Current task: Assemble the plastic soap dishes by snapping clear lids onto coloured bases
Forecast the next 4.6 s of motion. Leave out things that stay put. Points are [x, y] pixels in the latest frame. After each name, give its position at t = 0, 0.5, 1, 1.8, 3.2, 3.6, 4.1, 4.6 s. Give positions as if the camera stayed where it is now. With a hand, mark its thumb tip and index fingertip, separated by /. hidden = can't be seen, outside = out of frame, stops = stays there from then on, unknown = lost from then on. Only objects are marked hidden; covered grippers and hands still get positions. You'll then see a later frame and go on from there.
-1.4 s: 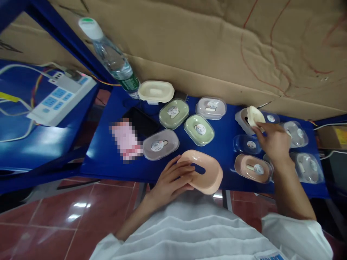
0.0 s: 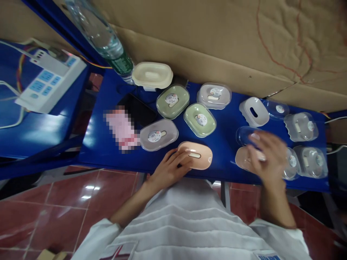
peach slotted soap tray: [195, 155] [198, 155] [201, 150] [202, 152] [207, 152] [211, 149] [226, 131] [235, 124]
cream soap dish base: [195, 155] [196, 155] [201, 149] [199, 151] hidden hidden hidden hidden
clear lid with sticker: [247, 136] [247, 136] [245, 128] [236, 138] [207, 151] [211, 148] [226, 130] [235, 123]
smartphone with lit screen: [122, 129] [122, 129] [122, 129] [122, 129] [122, 129] [122, 129] [125, 125] [115, 136]
left hand: [188, 167]/[194, 163] [185, 165]/[191, 157] [192, 160]/[195, 153] [189, 163]/[194, 151] [162, 155]/[168, 148] [125, 129]/[112, 119] [138, 132]/[110, 115] [129, 138]/[103, 123]
right hand: [242, 147]/[244, 135] [249, 119]/[256, 105] [248, 141]/[243, 127] [232, 150]/[230, 136] [205, 163]/[203, 148] [210, 160]/[210, 145] [225, 143]/[226, 127] [207, 137]/[201, 122]

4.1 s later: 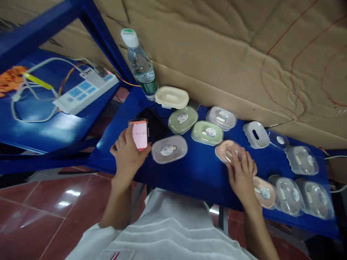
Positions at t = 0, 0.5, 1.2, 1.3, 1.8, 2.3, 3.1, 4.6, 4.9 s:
peach slotted soap tray: [230, 153] [239, 150] stops
clear lid with sticker: [230, 152] [240, 149] stops
cream soap dish base: [172, 97] [172, 97] [173, 97] [172, 98] [211, 183] [208, 165] [200, 168] hidden hidden
grey slotted soap tray: [256, 134] [256, 134] [256, 134] [256, 134] [253, 130] [217, 186] [200, 168] stops
clear lid with sticker: [279, 140] [279, 140] [279, 140] [279, 140] [279, 140] [279, 140] [279, 140] [201, 169] [201, 168]
smartphone with lit screen: [139, 135] [129, 143] [129, 148] stops
left hand: [149, 142]/[130, 125] [140, 148]/[121, 131] [165, 116]/[173, 105] [168, 110]/[172, 105] [195, 188]/[204, 188] [196, 178]/[203, 165] [185, 182]/[193, 181] [190, 181]/[190, 162] [190, 180]/[190, 161]
right hand: [229, 166]/[231, 150] [213, 157]/[209, 142] [239, 155]/[237, 141] [251, 155]/[247, 144] [251, 140]/[250, 129] [224, 202]/[219, 193] [229, 179]/[218, 169] [205, 183]/[206, 164] [205, 181]/[204, 161]

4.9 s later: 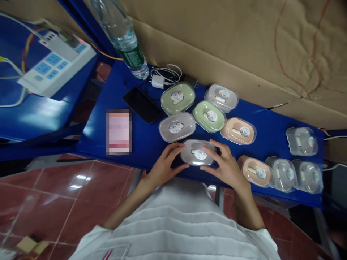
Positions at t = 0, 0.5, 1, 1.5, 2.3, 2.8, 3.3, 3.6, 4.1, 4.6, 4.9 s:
green slotted soap tray: [178, 99] [178, 99] [184, 94] [184, 96] [182, 97] [183, 96] [185, 100] [183, 98] [189, 89] [190, 89] [185, 99]
clear lid with sticker: [178, 97] [178, 97] [183, 93] [182, 87] [178, 90] [177, 90] [178, 81] stops
grey slotted soap tray: [221, 98] [221, 98] [221, 98] [223, 101] [224, 101] [224, 101] [232, 99] [222, 101] [219, 105] [221, 103] [231, 96]
clear lid with sticker: [222, 95] [222, 95] [222, 96] [225, 98] [227, 96] [228, 96] [230, 82] stops
left hand: [187, 164]/[186, 145] [181, 160]/[186, 147] [187, 105]/[187, 89] [186, 101]/[185, 85] [188, 109]/[191, 103] [187, 107]/[184, 101] [186, 110]/[186, 101] [184, 111]/[186, 105] [183, 89]/[187, 86] [182, 85]/[183, 86] [182, 135]/[187, 127]
right hand: [203, 165]/[201, 145] [216, 154]/[225, 129] [224, 104]/[227, 94] [226, 109]/[229, 97] [226, 114]/[222, 111] [227, 115]/[222, 109] [246, 101]/[243, 96] [237, 104]/[232, 101] [225, 113]/[221, 108] [225, 115]/[223, 107] [244, 102]/[242, 98]

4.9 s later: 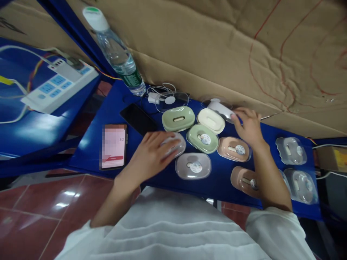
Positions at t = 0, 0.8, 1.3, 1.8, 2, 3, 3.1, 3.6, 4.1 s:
green slotted soap tray: [203, 139] [203, 139] [199, 137] [204, 141] [202, 137] [201, 131] [201, 132] [203, 129] [212, 118]
clear lid with sticker: [204, 138] [213, 118] [210, 119] [210, 119] [210, 119] hidden hidden hidden hidden
grey slotted soap tray: [221, 110] [227, 118] stops
mauve-grey slotted soap tray: [171, 146] [168, 143] [164, 138] [164, 138] [164, 138] [169, 148] [170, 147] [177, 140] [174, 106]
clear lid with sticker: [170, 145] [168, 137] [181, 133] [190, 103] stops
left hand: [174, 149]/[179, 141] [168, 147]/[166, 137] [180, 146]/[180, 131] [176, 126]/[180, 117] [179, 127]/[181, 120] [173, 151]/[179, 143] [169, 156]/[176, 147] [171, 149]/[176, 142] [168, 121]/[174, 110]
right hand: [232, 116]/[230, 112] [214, 133]/[207, 123] [198, 144]/[191, 133] [213, 135]/[208, 129] [202, 148]/[197, 145] [208, 139]/[199, 128] [207, 139]/[199, 128] [212, 139]/[204, 132] [213, 129]/[208, 121]

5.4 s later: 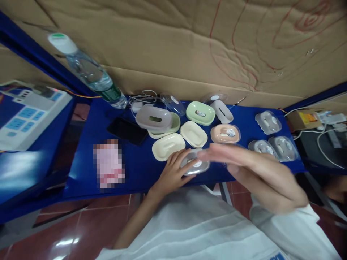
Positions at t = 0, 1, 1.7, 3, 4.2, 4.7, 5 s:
peach slotted soap tray: [226, 134] [226, 134] [226, 134] [226, 134] [222, 119] [228, 116] [215, 127]
cream soap dish base: hidden hidden hidden hidden [196, 153] [188, 149] [186, 148]
grey slotted soap tray: [194, 163] [193, 158] [186, 139] [189, 126] [188, 119] stops
clear lid with sticker: [195, 162] [192, 160] [180, 141] hidden hidden hidden hidden
peach slotted soap tray: hidden [227, 147] [228, 149] [238, 119] [246, 110] stops
clear lid with sticker: hidden [223, 145] [217, 147] [218, 139] stops
left hand: [193, 174]/[198, 161] [193, 170]/[197, 155] [192, 152]/[184, 133] [192, 143]/[195, 132] [192, 157]/[200, 152] [187, 165]/[192, 161] [196, 164]/[203, 160]
right hand: [232, 167]/[214, 149] [220, 154]/[227, 138] [227, 158]/[230, 144] [234, 133]/[234, 124] [218, 130]/[218, 123] [234, 126]/[230, 124] [220, 140]/[215, 134]

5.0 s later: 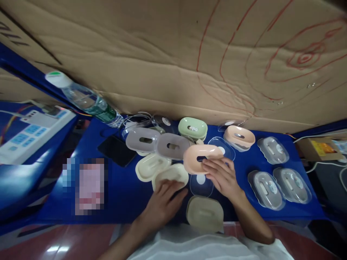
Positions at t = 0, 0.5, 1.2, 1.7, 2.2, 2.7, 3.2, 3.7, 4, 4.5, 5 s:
peach slotted soap tray: [202, 158] [244, 146] [222, 134] stops
cream soap dish base: [171, 178] [169, 180] [169, 180] [169, 180] [171, 177] [169, 145] [166, 118] stops
clear lid with sticker: [201, 181] [201, 181] [201, 181] [205, 177] [219, 145] hidden hidden hidden hidden hidden hidden
cream soap dish base: [205, 214] [219, 211] [207, 197] [183, 127] stops
grey slotted soap tray: [266, 189] [266, 189] [266, 189] [266, 189] [266, 189] [263, 188] [202, 184] [191, 178] [190, 184] [194, 181] [204, 126]
clear lid with sticker: [268, 188] [268, 188] [268, 188] [268, 188] [268, 188] [265, 188] [204, 183] [209, 162] [225, 133] [221, 131] hidden
cream soap dish base: hidden hidden hidden hidden hidden hidden [203, 184] [187, 192] [185, 194] [189, 190] [195, 190]
left hand: [181, 196]/[189, 193] [206, 222]/[211, 211] [203, 231]/[203, 222] [165, 152]/[176, 148] [166, 200]/[174, 196] [159, 167]/[173, 162] [202, 214]/[207, 201] [188, 205]/[197, 198] [184, 202]/[194, 200] [186, 206]/[191, 204] [191, 204]/[194, 199]
right hand: [208, 173]/[202, 166] [252, 160]/[247, 153] [228, 179]/[221, 172] [213, 193]/[207, 191] [227, 150]/[221, 146] [260, 194]/[275, 182] [205, 198]/[210, 179] [209, 177]/[213, 158] [221, 145]/[226, 129] [204, 196]/[196, 185] [205, 158]/[198, 148]

